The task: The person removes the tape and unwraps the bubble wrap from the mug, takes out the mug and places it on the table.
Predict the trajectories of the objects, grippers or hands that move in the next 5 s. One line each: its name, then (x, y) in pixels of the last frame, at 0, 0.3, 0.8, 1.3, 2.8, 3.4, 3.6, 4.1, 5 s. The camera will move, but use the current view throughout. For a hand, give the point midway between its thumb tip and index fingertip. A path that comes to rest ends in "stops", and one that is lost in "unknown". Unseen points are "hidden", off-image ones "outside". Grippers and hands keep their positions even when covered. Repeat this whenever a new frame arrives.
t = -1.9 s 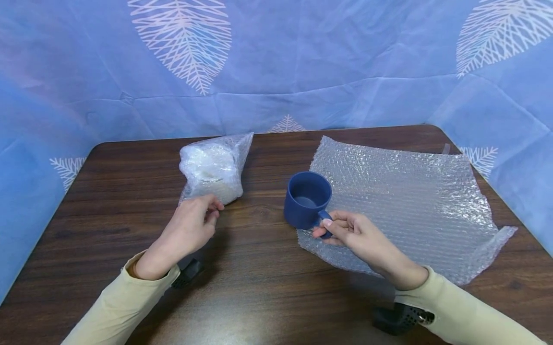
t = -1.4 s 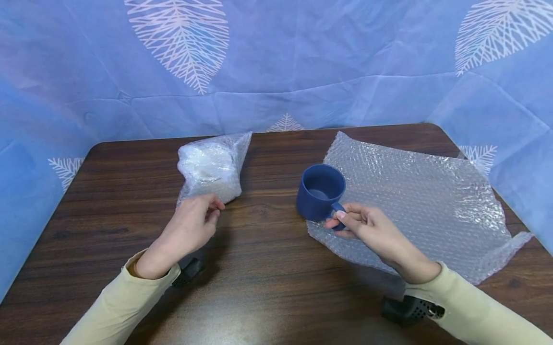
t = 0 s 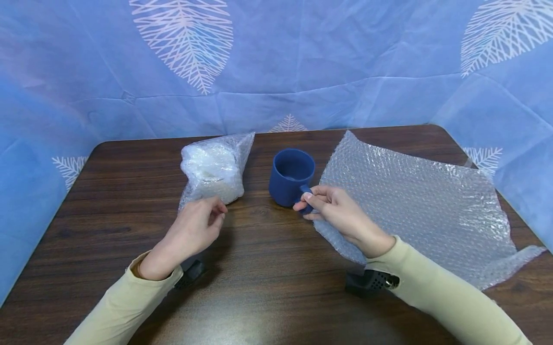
blue mug: (292, 178) (297, 184) (313, 188) (323, 185) (325, 174) stops
bubble wrap sheet: (418, 209) (415, 209) (422, 207) (429, 206) (436, 208) stops
left hand: (230, 214) (231, 214) (232, 214) (234, 215) (237, 216) (237, 213) (237, 210) (229, 199) (209, 182)
right hand: (309, 198) (316, 206) (331, 210) (339, 205) (338, 194) (348, 183) (348, 178) (334, 173) (280, 177)

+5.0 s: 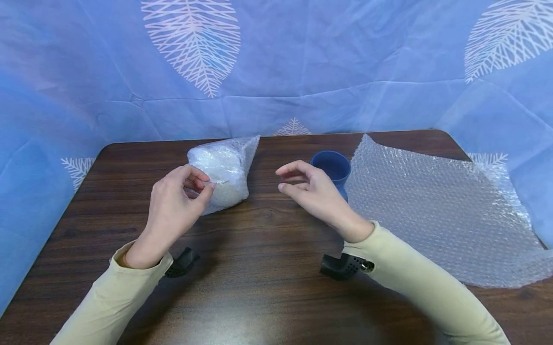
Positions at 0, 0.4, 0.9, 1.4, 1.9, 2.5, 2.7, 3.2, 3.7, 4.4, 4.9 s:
bubble wrap sheet: (221, 173) (221, 173) (220, 174) (220, 177) (223, 180) (232, 187) (235, 190) (242, 195) (245, 198) stops
white mug with black rim and handle: (220, 177) (220, 177) (220, 177) (221, 179) (224, 182) (233, 188) (236, 191) (242, 195) (244, 197) stops
left hand: (215, 184) (209, 172) (211, 168) (211, 172) (215, 177) (222, 184) (222, 186) (230, 195) (235, 205) (237, 210) (240, 217)
right hand: (285, 179) (259, 181) (245, 177) (245, 178) (251, 179) (261, 186) (264, 189) (273, 191) (275, 190) (270, 197) (267, 201)

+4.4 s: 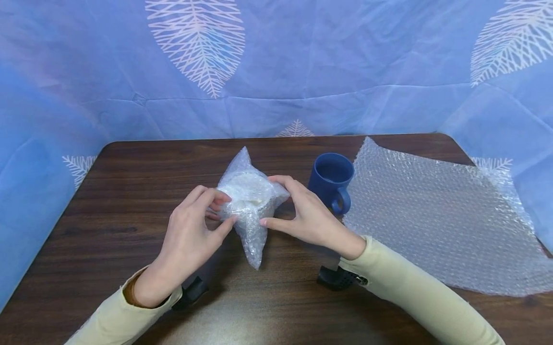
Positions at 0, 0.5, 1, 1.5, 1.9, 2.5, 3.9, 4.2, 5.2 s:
left hand: (239, 213) (243, 219) (245, 216) (250, 209) (249, 213) (244, 221) (241, 222) (239, 221) (231, 218)

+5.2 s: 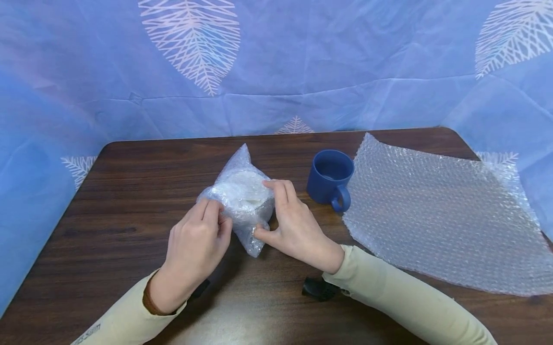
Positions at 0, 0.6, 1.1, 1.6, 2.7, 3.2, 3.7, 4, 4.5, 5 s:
left hand: (227, 217) (238, 220) (236, 218) (239, 199) (226, 197) (240, 207) (245, 208) (245, 209) (244, 212) (244, 201)
right hand: (268, 205) (268, 205) (268, 205) (268, 205) (269, 197) (275, 185) (273, 181) (272, 179) (285, 169) (284, 174)

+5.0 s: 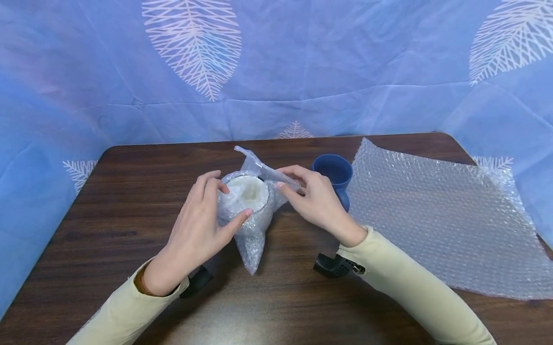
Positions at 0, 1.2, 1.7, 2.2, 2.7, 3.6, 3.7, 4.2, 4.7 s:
bubble wrap sheet: (250, 203) (248, 203) (247, 203) (247, 202) (247, 202) (249, 202) (249, 202) (246, 203) (238, 204)
left hand: (245, 204) (223, 214) (211, 215) (233, 229) (237, 222) (220, 215) (216, 213) (203, 202) (182, 200)
right hand: (284, 177) (294, 162) (293, 158) (292, 169) (253, 217) (263, 220) (267, 219) (276, 214) (284, 213)

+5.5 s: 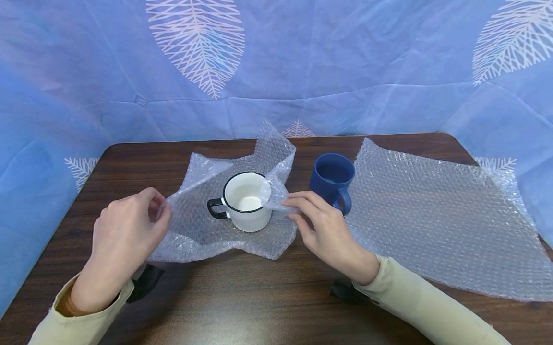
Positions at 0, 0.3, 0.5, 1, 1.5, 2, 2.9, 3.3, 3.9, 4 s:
bubble wrap sheet: (234, 204) (233, 205) (232, 206) (230, 207) (228, 208) (227, 210) (229, 213) stops
left hand: (169, 208) (165, 213) (161, 217) (151, 227) (144, 236) (141, 241) (211, 205) (223, 203) (236, 204) (237, 206)
right hand: (292, 210) (299, 210) (303, 211) (308, 212) (311, 210) (312, 209) (320, 204) (321, 203) (327, 202) (327, 202)

